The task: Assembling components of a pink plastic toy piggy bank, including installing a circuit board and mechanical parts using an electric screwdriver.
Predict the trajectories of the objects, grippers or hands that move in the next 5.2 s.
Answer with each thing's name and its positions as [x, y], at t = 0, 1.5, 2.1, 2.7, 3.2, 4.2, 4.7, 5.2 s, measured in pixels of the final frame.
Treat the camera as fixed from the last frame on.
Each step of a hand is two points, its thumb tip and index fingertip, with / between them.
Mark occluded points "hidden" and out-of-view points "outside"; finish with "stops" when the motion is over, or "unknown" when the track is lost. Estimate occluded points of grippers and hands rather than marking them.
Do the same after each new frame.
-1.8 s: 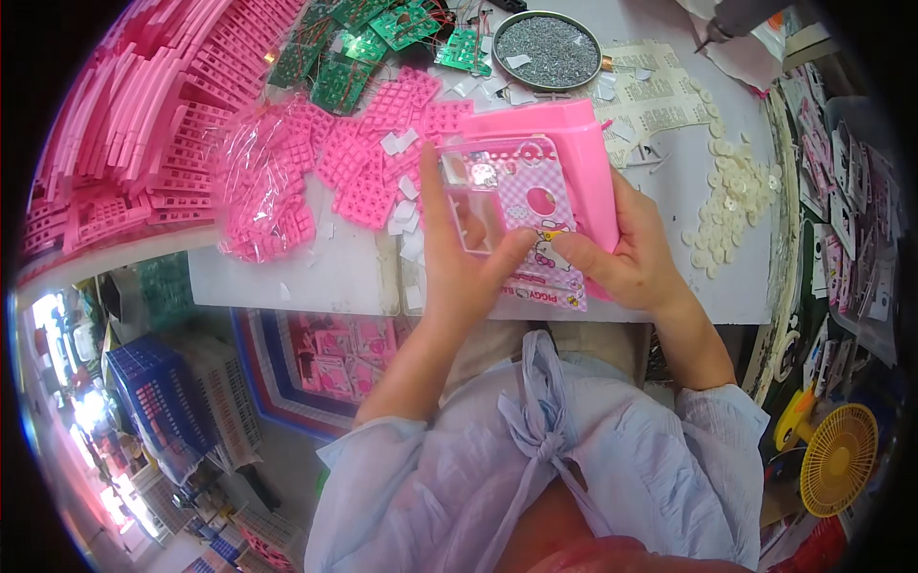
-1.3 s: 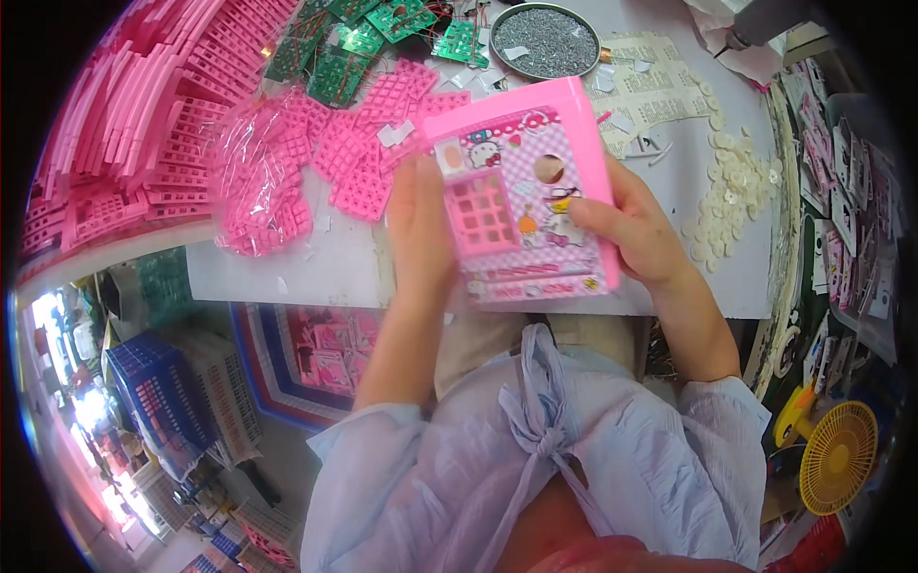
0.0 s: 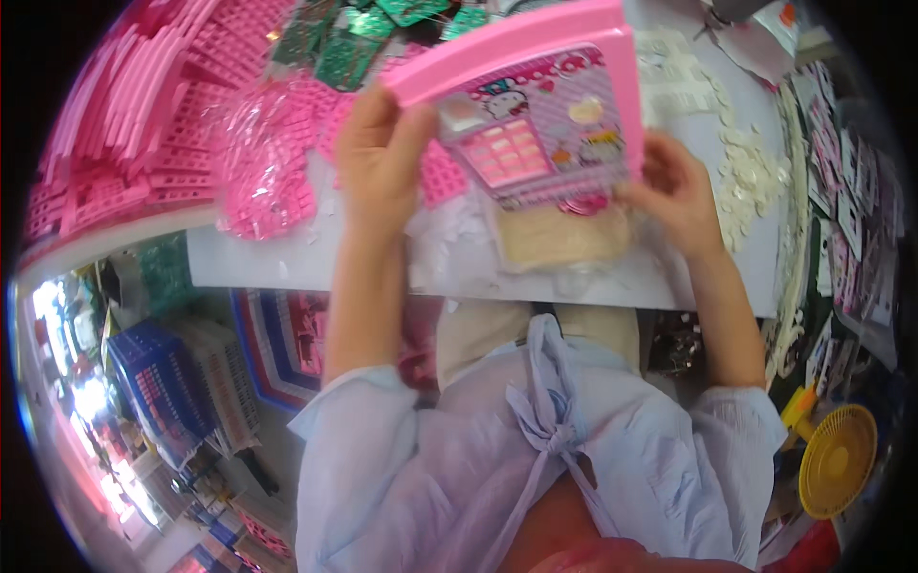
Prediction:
pink plastic piggy bank panel: [524, 107] [551, 210] [538, 219] stops
pink button keypad: [455, 94] [455, 94] [455, 94] [455, 94] [455, 94] [488, 161] [498, 214] [508, 209]
left hand: [424, 113]/[432, 89] [586, 232]/[573, 209] [541, 255]/[551, 231] [541, 257]/[553, 232] [480, 87]/[469, 73] [460, 149]/[499, 149] [506, 260]/[496, 228] [502, 267]/[508, 239]
right hand: [615, 183]/[612, 145] [638, 193]/[636, 178] [590, 224]/[591, 215] [579, 222]/[578, 209] [584, 224]/[593, 195] [521, 203]/[502, 178] [519, 211]/[523, 197] [532, 197]/[531, 175]

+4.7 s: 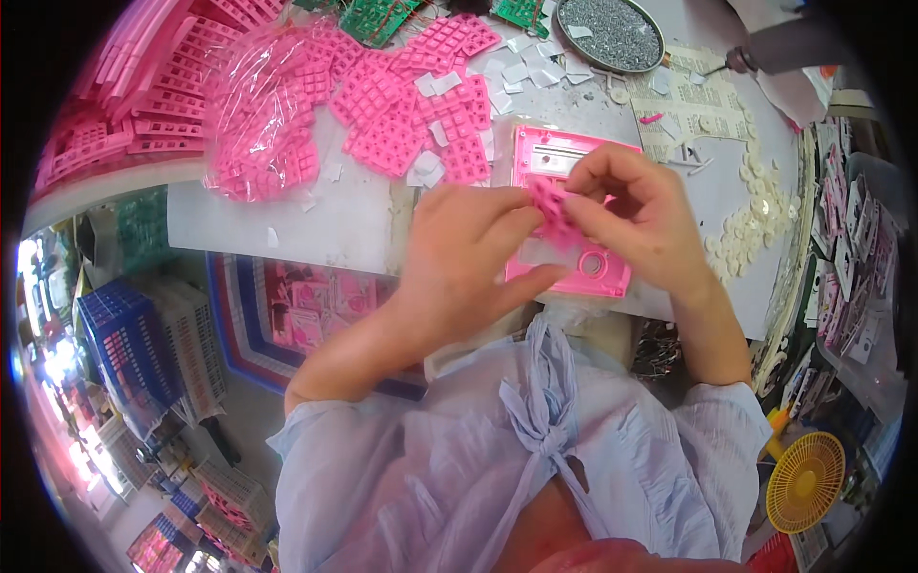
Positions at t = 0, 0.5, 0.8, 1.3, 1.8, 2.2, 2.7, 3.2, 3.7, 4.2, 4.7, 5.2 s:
pink button keypad: [554, 209] [549, 202] [537, 202] [546, 209] stops
brown-backed circuit board with wires: hidden hidden hidden hidden outside outside [567, 59] [535, 132] [582, 105] [490, 154] [519, 169] [548, 264]
left hand: [535, 255]/[536, 221] [521, 259]/[536, 232] [479, 192]/[488, 171] outside outside outside [524, 103]/[493, 13] [518, 126]/[452, 51] [439, 144]/[434, 102] [469, 165]/[492, 117] [502, 179]/[529, 135] [522, 265]/[541, 250]
right hand: [564, 207]/[568, 193] [567, 192]/[570, 169] [547, 285]/[541, 192] [532, 302]/[532, 194] [546, 208]/[541, 144] [618, 152]/[609, 133] [602, 37]/[575, 36] [582, 75]/[545, 118] [603, 79]/[569, 104] [606, 161]/[573, 170] [575, 174]/[556, 152] [693, 363]/[678, 330]

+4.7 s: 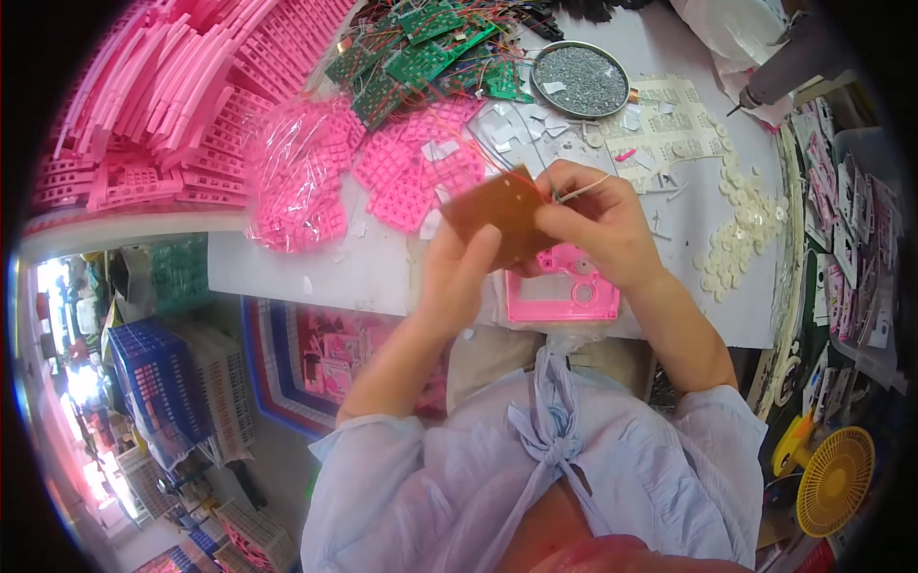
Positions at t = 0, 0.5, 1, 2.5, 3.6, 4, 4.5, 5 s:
brown-backed circuit board with wires: [501, 218] [537, 295] [560, 328] [538, 245] [541, 244] stops
gray electric screwdriver: [789, 67] [789, 67] [789, 67] [789, 67] [777, 115] [753, 237] [734, 202] [709, 178]
left hand: [487, 227]/[509, 189] [516, 298]/[532, 285] [544, 354]/[557, 329] [535, 320]/[537, 272] [596, 130]/[593, 119] [562, 261]/[550, 252] [559, 260]/[538, 257] [548, 285]/[540, 275]
right hand: [543, 216]/[528, 200] [687, 373]/[671, 346] [570, 351]/[541, 300] [593, 271]/[587, 236] [723, 99]/[708, 70] [638, 235]/[636, 189] [579, 227]/[585, 197] [569, 193]/[579, 181]

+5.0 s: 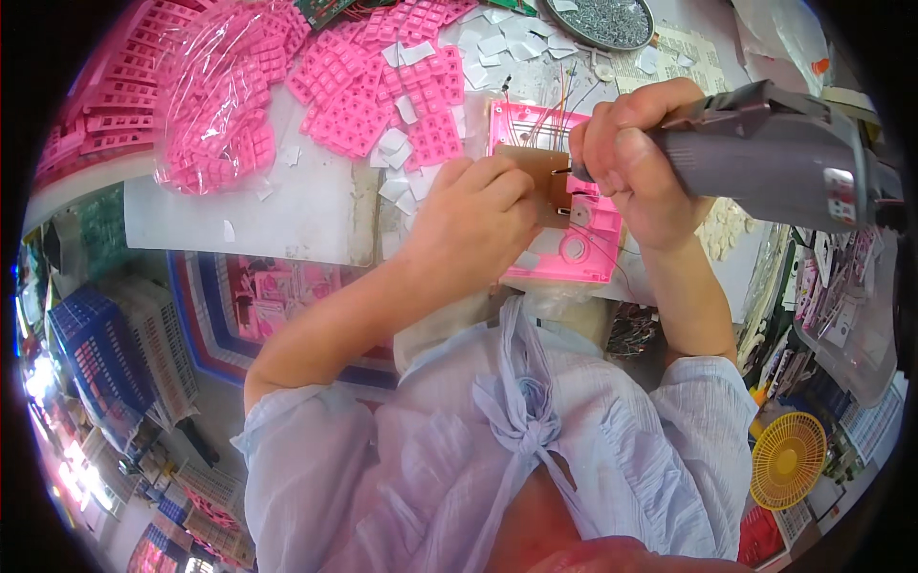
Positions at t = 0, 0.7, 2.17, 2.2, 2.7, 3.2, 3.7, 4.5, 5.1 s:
gray electric screwdriver: [753, 158] [789, 218] [776, 220] [776, 220] [747, 176] [692, 122] [797, 68] stops
left hand: [530, 232]/[522, 220] [546, 201]/[550, 194] [511, 213]/[508, 205] [512, 214]/[508, 207] [508, 200]/[489, 184] [492, 291]/[476, 283] [478, 233]/[487, 218] [497, 224]/[499, 219] [498, 237]/[499, 226]
right hand: [610, 133]/[624, 120] [706, 210]/[703, 151] [684, 238]/[676, 155] [680, 238]/[667, 158] [578, 157]/[594, 126] [501, 137]/[524, 114] [540, 248]/[527, 240] [532, 227]/[535, 215] [538, 225]/[538, 216]

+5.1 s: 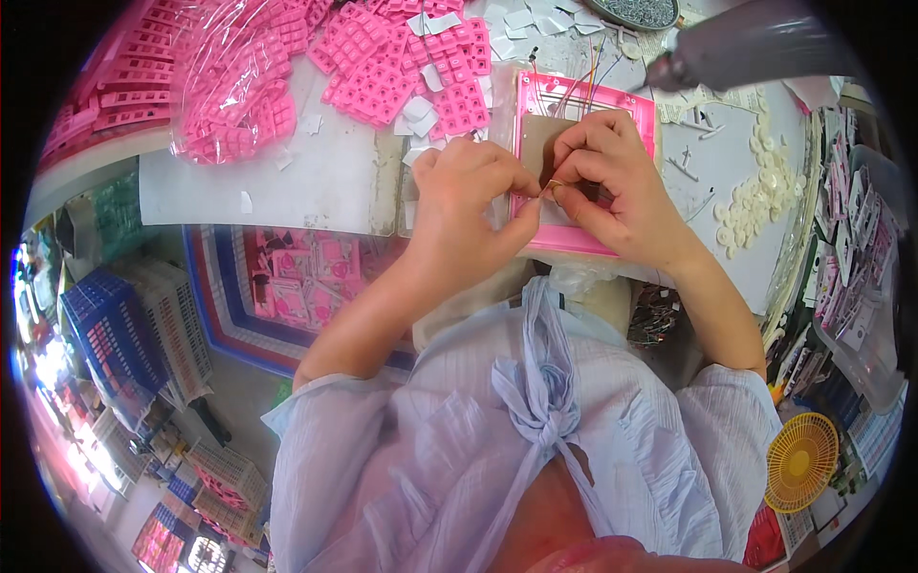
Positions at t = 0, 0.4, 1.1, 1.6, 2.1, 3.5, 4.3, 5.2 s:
left hand: [524, 209]/[527, 197] [526, 198]/[530, 194] [537, 195]/[544, 179] [537, 202]/[546, 187] [472, 145]/[466, 118] [530, 238]/[549, 208] [571, 263]/[606, 248] [562, 92]/[558, 74]
right hand: [566, 197]/[566, 188] [568, 190]/[567, 172] [561, 227]/[556, 206] [564, 240]/[551, 211] [559, 244]/[540, 206] [632, 211]/[632, 198] [620, 253]/[627, 243] [578, 114]/[589, 109]

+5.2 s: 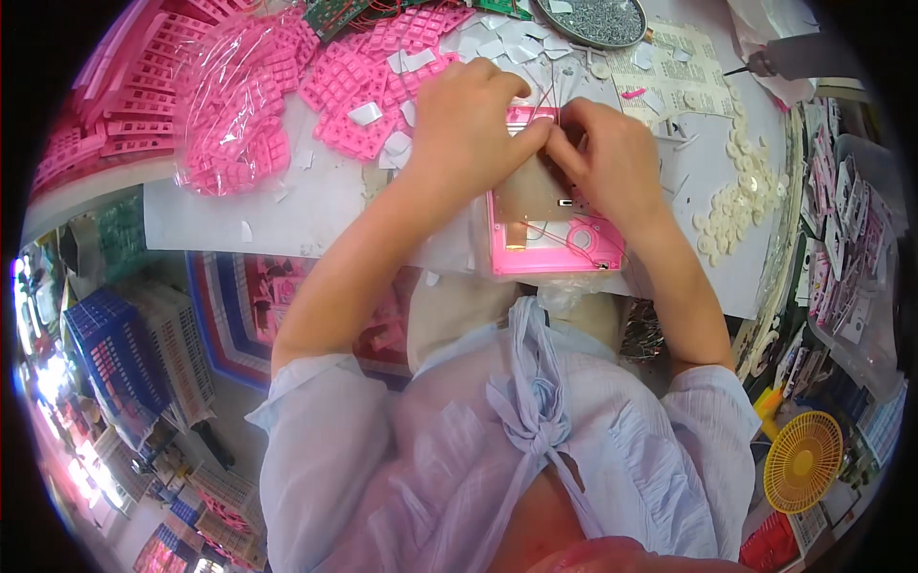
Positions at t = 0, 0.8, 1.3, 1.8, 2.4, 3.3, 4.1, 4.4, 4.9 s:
left hand: [533, 118]/[529, 101] [554, 126]/[550, 120] [556, 142]/[555, 135] [557, 172]/[565, 158] [558, 148]/[549, 136] [557, 137]/[549, 131] [451, 96]/[453, 81] [427, 38]/[420, 28] outside
right hand: [549, 137]/[561, 132] [588, 141]/[585, 124] [580, 187]/[583, 182] [585, 202]/[595, 197] [584, 166]/[586, 153] [589, 192]/[578, 162] [603, 194]/[586, 170] [604, 193]/[589, 171] [659, 137]/[655, 116]

